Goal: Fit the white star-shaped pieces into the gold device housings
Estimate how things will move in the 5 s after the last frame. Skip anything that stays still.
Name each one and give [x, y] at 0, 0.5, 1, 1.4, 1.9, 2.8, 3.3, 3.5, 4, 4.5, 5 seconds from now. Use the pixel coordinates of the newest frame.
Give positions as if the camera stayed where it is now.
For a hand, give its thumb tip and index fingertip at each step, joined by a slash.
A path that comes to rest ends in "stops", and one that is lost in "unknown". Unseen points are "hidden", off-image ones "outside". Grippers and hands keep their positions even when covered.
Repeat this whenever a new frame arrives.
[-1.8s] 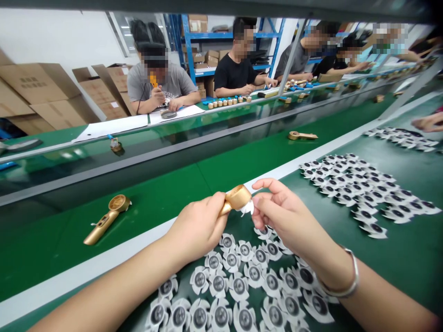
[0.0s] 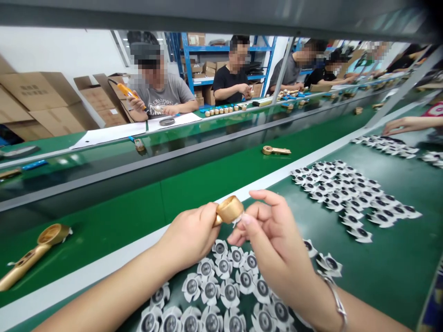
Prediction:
gold device housing: [227, 211] [207, 189] [173, 181] [103, 203] stops
gold device housing: [276, 150] [276, 150] [259, 154] [211, 177] [188, 192] [218, 208] [221, 214] [221, 214] [190, 190] [184, 186] [180, 190]
white star-shaped piece: [237, 219] [216, 188] hidden hidden hidden [119, 198] stops
white star-shaped piece: hidden hidden hidden hidden [253, 221] [229, 219] [231, 222] [232, 222] hidden hidden hidden
left hand: [213, 221]/[215, 222] [209, 199]/[202, 204] [186, 187]/[177, 171] [211, 190]/[220, 195] [192, 185]/[201, 190] [219, 222]/[221, 219] [213, 227]/[219, 212] [215, 226]/[221, 210] [195, 194]/[189, 189] [188, 189]/[183, 180] [188, 189]/[181, 178]
right hand: [250, 216]/[252, 196] [253, 194]/[254, 178] [261, 159]/[265, 157] [223, 192]/[224, 195] [270, 219]/[264, 225] [239, 214]/[233, 198] [235, 207]/[234, 193] [236, 206]/[231, 195] [249, 191]/[246, 192] [253, 189]/[251, 193] [254, 196]/[250, 200]

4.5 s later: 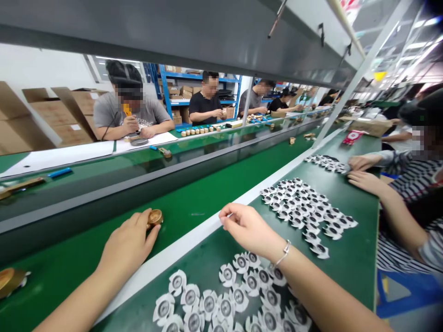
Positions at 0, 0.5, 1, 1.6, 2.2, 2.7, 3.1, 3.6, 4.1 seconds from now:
gold device housing: [153, 219] [147, 223] [89, 252] stops
left hand: [156, 224]/[151, 211] [156, 223]/[149, 209] [162, 226]/[162, 212] [157, 228]/[164, 214] [157, 231]/[164, 220] stops
right hand: [224, 219]/[222, 223] [225, 226]/[222, 231] [230, 245]/[217, 247] [233, 239]/[227, 230] [235, 303]/[226, 256] [221, 248]/[213, 237] [231, 239]/[221, 240] [222, 242]/[213, 249] [237, 225]/[235, 232]

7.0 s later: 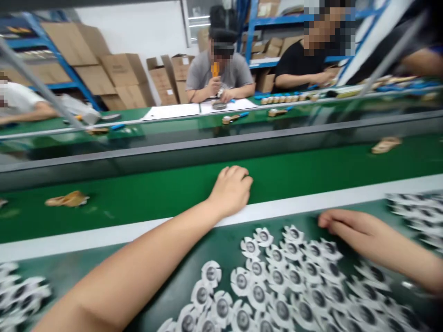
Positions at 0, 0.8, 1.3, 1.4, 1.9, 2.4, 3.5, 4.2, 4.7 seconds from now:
gold device housing: [386, 145] [386, 145] [364, 148] [338, 154] [275, 189] [263, 176] [302, 204] [315, 207] [302, 206]
white star-shaped piece: hidden hidden hidden hidden hidden [296, 233] [300, 220] [310, 228] [305, 220]
left hand: [250, 188]/[252, 184] [249, 185]/[252, 183] [248, 185]/[254, 183] [252, 184]/[257, 182] [274, 183]/[280, 189] [261, 178]/[264, 181] [276, 215]/[291, 209] [275, 214]/[293, 196] [271, 218]/[281, 199]

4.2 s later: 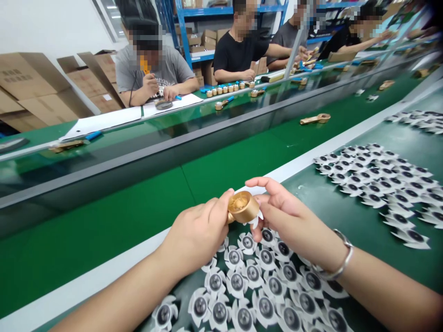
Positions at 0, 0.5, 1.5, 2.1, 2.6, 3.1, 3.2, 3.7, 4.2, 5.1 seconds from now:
gold device housing: [240, 208] [237, 205] [231, 199] [236, 204] [196, 180] [179, 186] [145, 204] stops
gold device housing: [315, 119] [315, 119] [315, 119] [315, 119] [315, 119] [248, 147] [239, 150] [150, 225] [197, 211] [139, 188]
white star-shaped piece: [255, 219] [250, 212] [245, 203] [246, 208] hidden hidden hidden hidden [167, 195] [167, 195]
white star-shaped piece: hidden hidden hidden hidden hidden hidden hidden [277, 231] [270, 210] [209, 190]
left hand: [220, 219]/[232, 194] [220, 222]/[226, 197] [225, 216]/[229, 195] [229, 222]/[236, 201] [199, 189]/[190, 172] [201, 185]/[196, 169] [194, 175]/[201, 175] [210, 189]/[210, 198] [220, 195]/[216, 202] [185, 177]/[185, 180]
right hand: [253, 199]/[248, 187] [254, 198]/[253, 180] [252, 208]/[253, 188] [250, 215]/[252, 199] [265, 164]/[266, 162] unknown

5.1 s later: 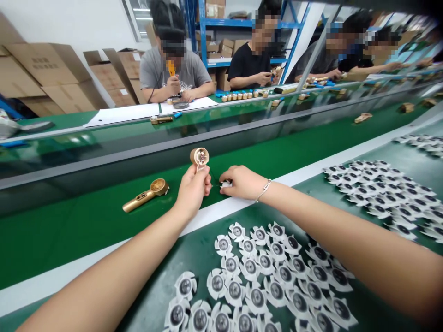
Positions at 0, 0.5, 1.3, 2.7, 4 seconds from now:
gold device housing: [200, 163] [237, 182] [247, 190] [215, 178] [116, 216]
white star-shaped piece: [226, 184] [262, 195] [262, 196] hidden hidden
left hand: [209, 169]/[207, 172] [240, 192]/[239, 194] [241, 202]/[240, 204] [219, 184]/[213, 183] [224, 191]/[225, 172]
right hand: [224, 190]/[220, 180] [263, 200]/[262, 189] [262, 204]/[265, 196] [272, 195]/[272, 198] [283, 224]/[286, 227]

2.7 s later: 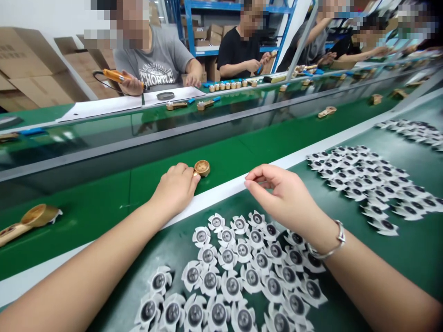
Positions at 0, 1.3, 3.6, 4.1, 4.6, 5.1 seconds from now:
gold device housing: [199, 171] [88, 215] stops
white star-shaped piece: hidden [269, 224] hidden [273, 161] [279, 157] [262, 160]
left hand: [199, 177]/[195, 176] [204, 183]/[205, 164] [209, 189]/[215, 179] [210, 185]/[209, 173] stops
right hand: [249, 185]/[249, 187] [261, 213]/[266, 216] unknown

